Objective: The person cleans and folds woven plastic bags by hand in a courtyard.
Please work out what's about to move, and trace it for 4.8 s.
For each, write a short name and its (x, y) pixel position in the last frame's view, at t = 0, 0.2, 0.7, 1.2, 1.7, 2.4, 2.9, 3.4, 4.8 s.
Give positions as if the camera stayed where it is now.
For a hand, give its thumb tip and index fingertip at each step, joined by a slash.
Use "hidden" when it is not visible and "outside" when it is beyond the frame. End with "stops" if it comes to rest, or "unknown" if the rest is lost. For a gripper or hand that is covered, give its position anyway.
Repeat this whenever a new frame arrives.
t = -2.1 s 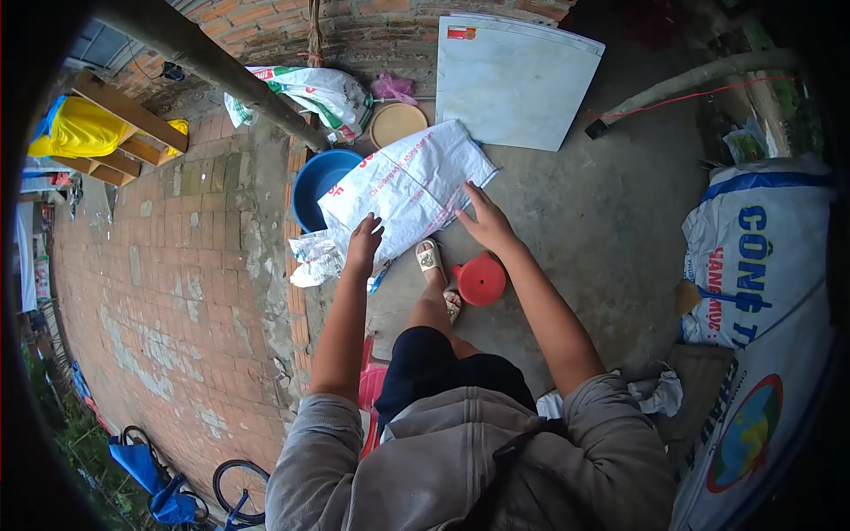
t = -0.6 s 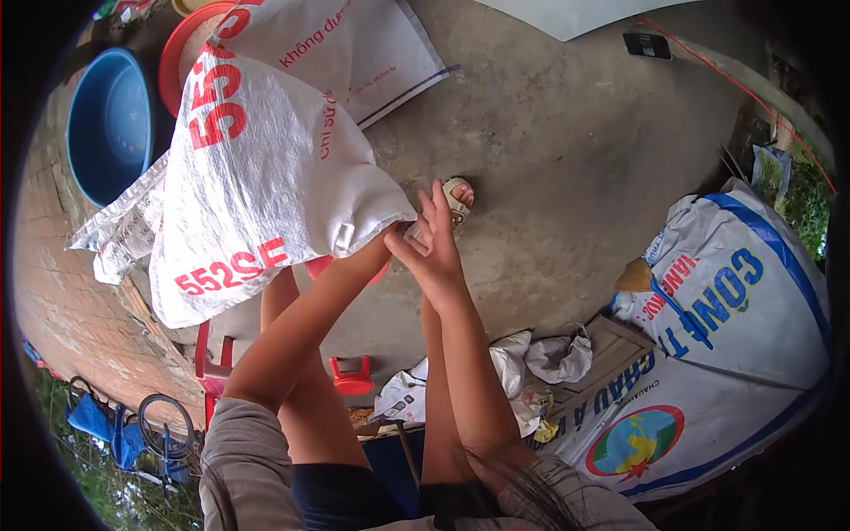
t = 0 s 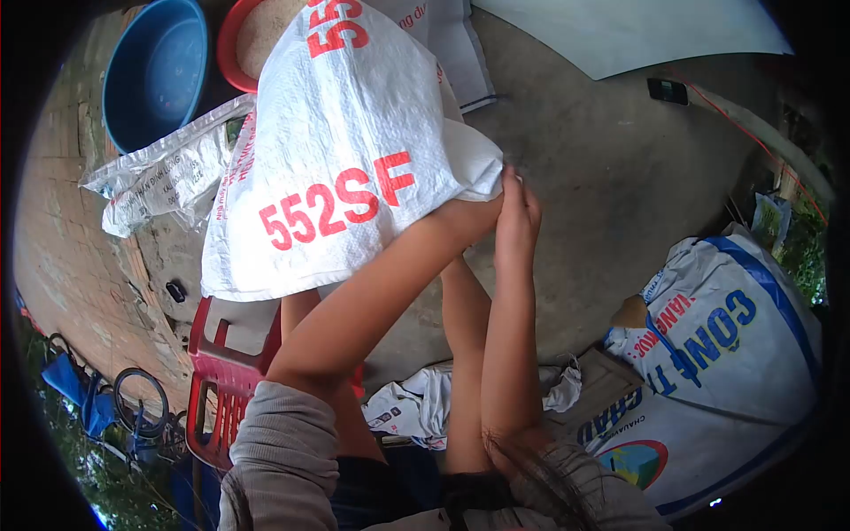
white woven bag with red 552SF print: (348, 126) (364, 129) (385, 133) (384, 120) (391, 132) (392, 135) (388, 134) (368, 118) (399, 147)
left hand: (499, 194)/(488, 181) (506, 238)/(502, 212) (409, 253)/(409, 222) (431, 248)/(430, 217) (424, 243)/(425, 214) (407, 269)/(408, 241) (235, 218)/(279, 177) (223, 166)/(264, 139) (400, 175)/(430, 150)
right hand: (514, 164)/(494, 164) (549, 161)/(521, 161) (545, 174)/(516, 156) (549, 162)/(519, 145) (548, 182)/(522, 161) (552, 192)/(527, 168) (563, 255)/(568, 214) (539, 262)/(543, 238) (439, 273)/(463, 247)

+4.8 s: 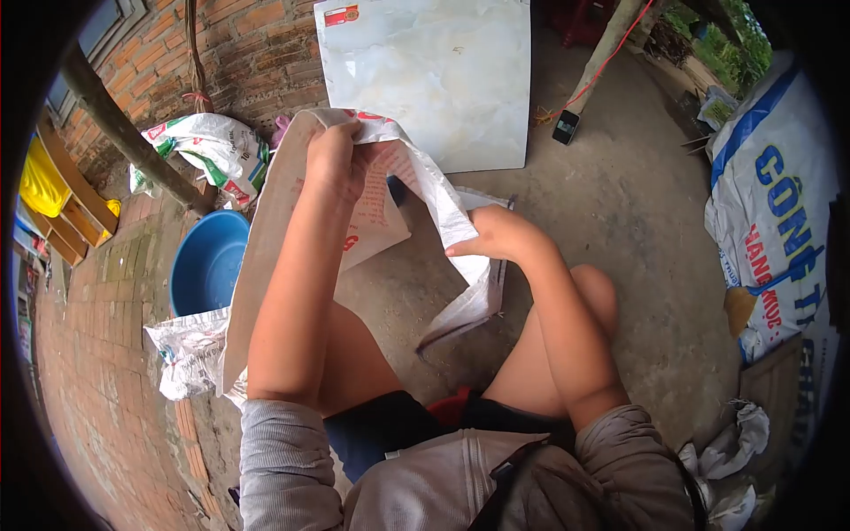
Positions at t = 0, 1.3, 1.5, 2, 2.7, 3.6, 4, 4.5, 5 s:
white woven bag with red 552SF print: (372, 166) (396, 194) (405, 147) (411, 151) (444, 117) (438, 290) stops
left hand: (355, 121)/(366, 118) (310, 187)/(315, 165) (275, 131)/(276, 95) (342, 172)/(332, 146) (260, 109)/(227, 74) (450, 238)/(436, 219) (425, 317)/(406, 282) (433, 304)/(419, 263) (431, 281)/(423, 250)
right hand: (454, 255)/(466, 238) (529, 135)/(533, 119) (575, 89)/(578, 66) (617, 163)/(600, 157) (662, 112)/(659, 68) (460, 274)/(462, 247) (442, 306)/(454, 269) (459, 286)/(472, 253) (464, 269)/(492, 251)

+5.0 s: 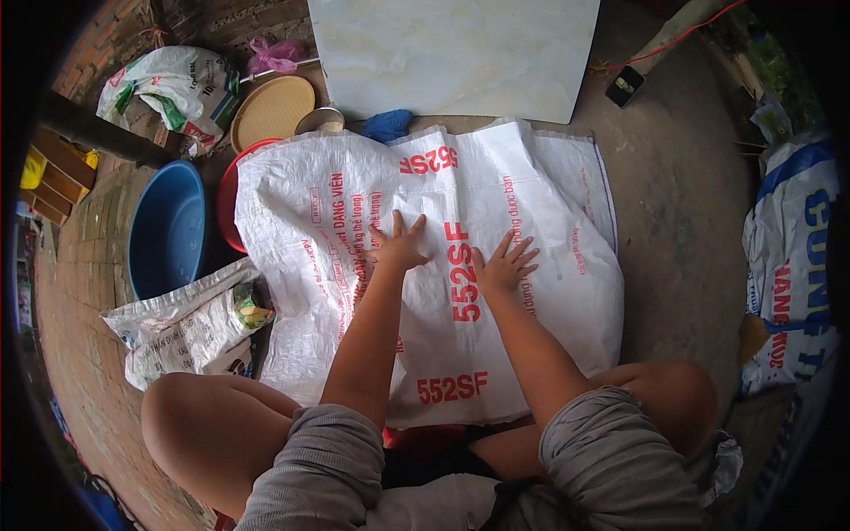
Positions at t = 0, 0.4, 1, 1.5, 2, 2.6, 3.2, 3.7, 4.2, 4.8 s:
blue cloth: (386, 126) (386, 126) (384, 142) (377, 86) (446, 188) (352, 188) (497, 232) (341, 177) (478, 220) (439, 201)
left hand: (428, 264)/(422, 219) (404, 147)/(401, 127) (388, 158)/(363, 152) (373, 76)/(379, 75) (477, 203)/(466, 169) (368, 193)/(355, 175) (498, 255)/(511, 228) (353, 191)/(330, 173) (470, 242)/(488, 230) (468, 220)/(487, 195)

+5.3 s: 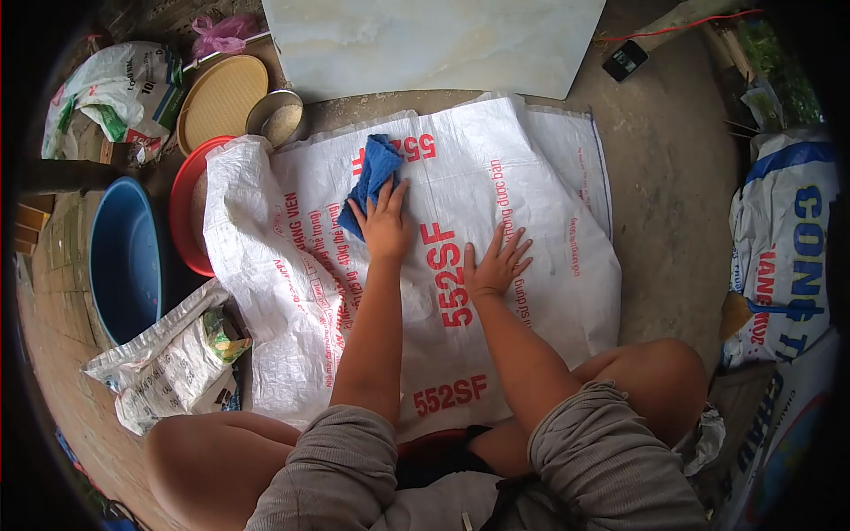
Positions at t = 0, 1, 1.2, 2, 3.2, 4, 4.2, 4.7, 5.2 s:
white woven bag with red 552SF print: (425, 269) (424, 271) (427, 275) (444, 286) (451, 287) (450, 287) (451, 282) stops
blue cloth: (372, 179) (389, 175) (307, 185) (423, 230) (424, 229) (427, 223) (427, 221) (430, 207) (544, 213)
left hand: (398, 213)/(403, 182) (401, 213)/(415, 186) (337, 213)/(336, 182) (466, 296)/(457, 247) (470, 299)/(459, 249) unknown
right hand: (469, 247)/(505, 224) (472, 245)/(506, 224) (471, 244)/(506, 223) (623, 247)/(624, 250) (648, 246)/(649, 253) (477, 293)/(487, 266) (482, 284)/(491, 256) (482, 254)/(494, 232) (551, 208)/(553, 202)

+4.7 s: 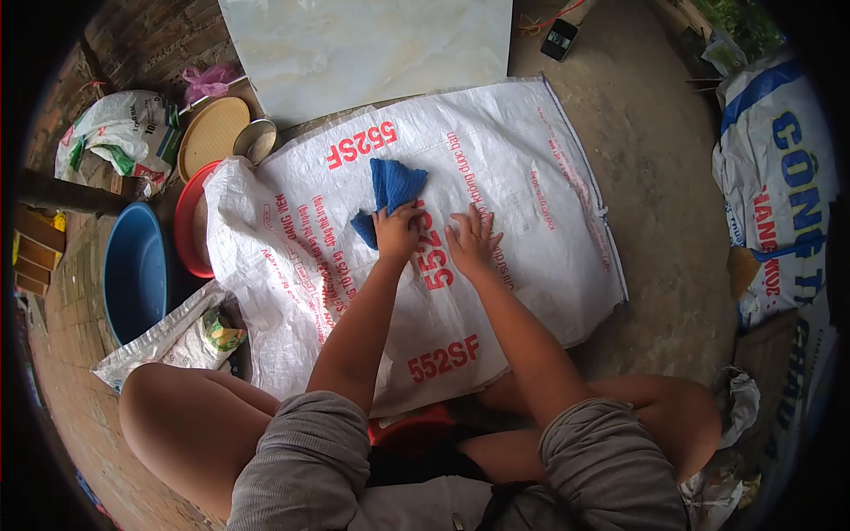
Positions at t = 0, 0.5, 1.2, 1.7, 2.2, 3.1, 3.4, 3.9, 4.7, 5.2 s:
blue cloth: (390, 195) (485, 174) (529, 195) (408, 215) (512, 182) (453, 185) (481, 199) (458, 178) (403, 193) (491, 165)
left hand: (417, 223)/(419, 207) (423, 151)/(422, 135) (393, 220)/(375, 199) (392, 237)/(376, 210) (399, 226)/(373, 199) (399, 225)/(374, 199) unknown
right hand: (445, 231)/(454, 210) (487, 166)/(493, 164) (536, 221)/(541, 203) (391, 242)/(387, 214) (501, 200)/(511, 178) (467, 193)/(469, 187) (501, 196)/(486, 197) (428, 201)/(432, 174) (410, 213)/(392, 202) (484, 185)/(479, 162)

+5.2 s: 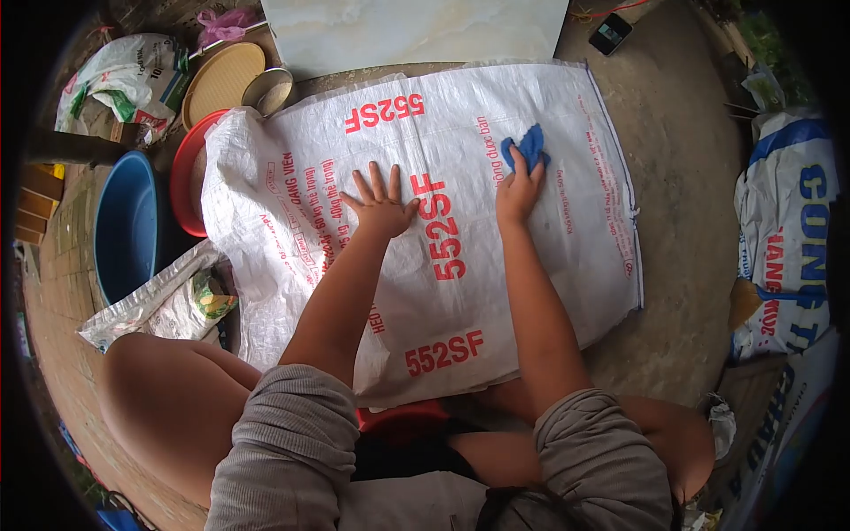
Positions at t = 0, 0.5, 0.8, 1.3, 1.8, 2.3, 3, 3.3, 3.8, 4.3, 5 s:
white woven bag with red 552SF print: hidden hidden hidden hidden (423, 231) (422, 230) (422, 231) (415, 232) stops
blue cloth: (526, 151) (463, 160) (525, 161) (463, 168) (454, 163) (418, 183) (442, 196) (423, 200) (363, 171) (402, 196) (455, 234)
right hand: (515, 171)/(514, 147) (470, 184)/(453, 169) (519, 180)/(516, 157) (468, 191)/(452, 175) (446, 181)/(449, 157) (502, 216)/(520, 199) (500, 217)/(519, 203) unknown

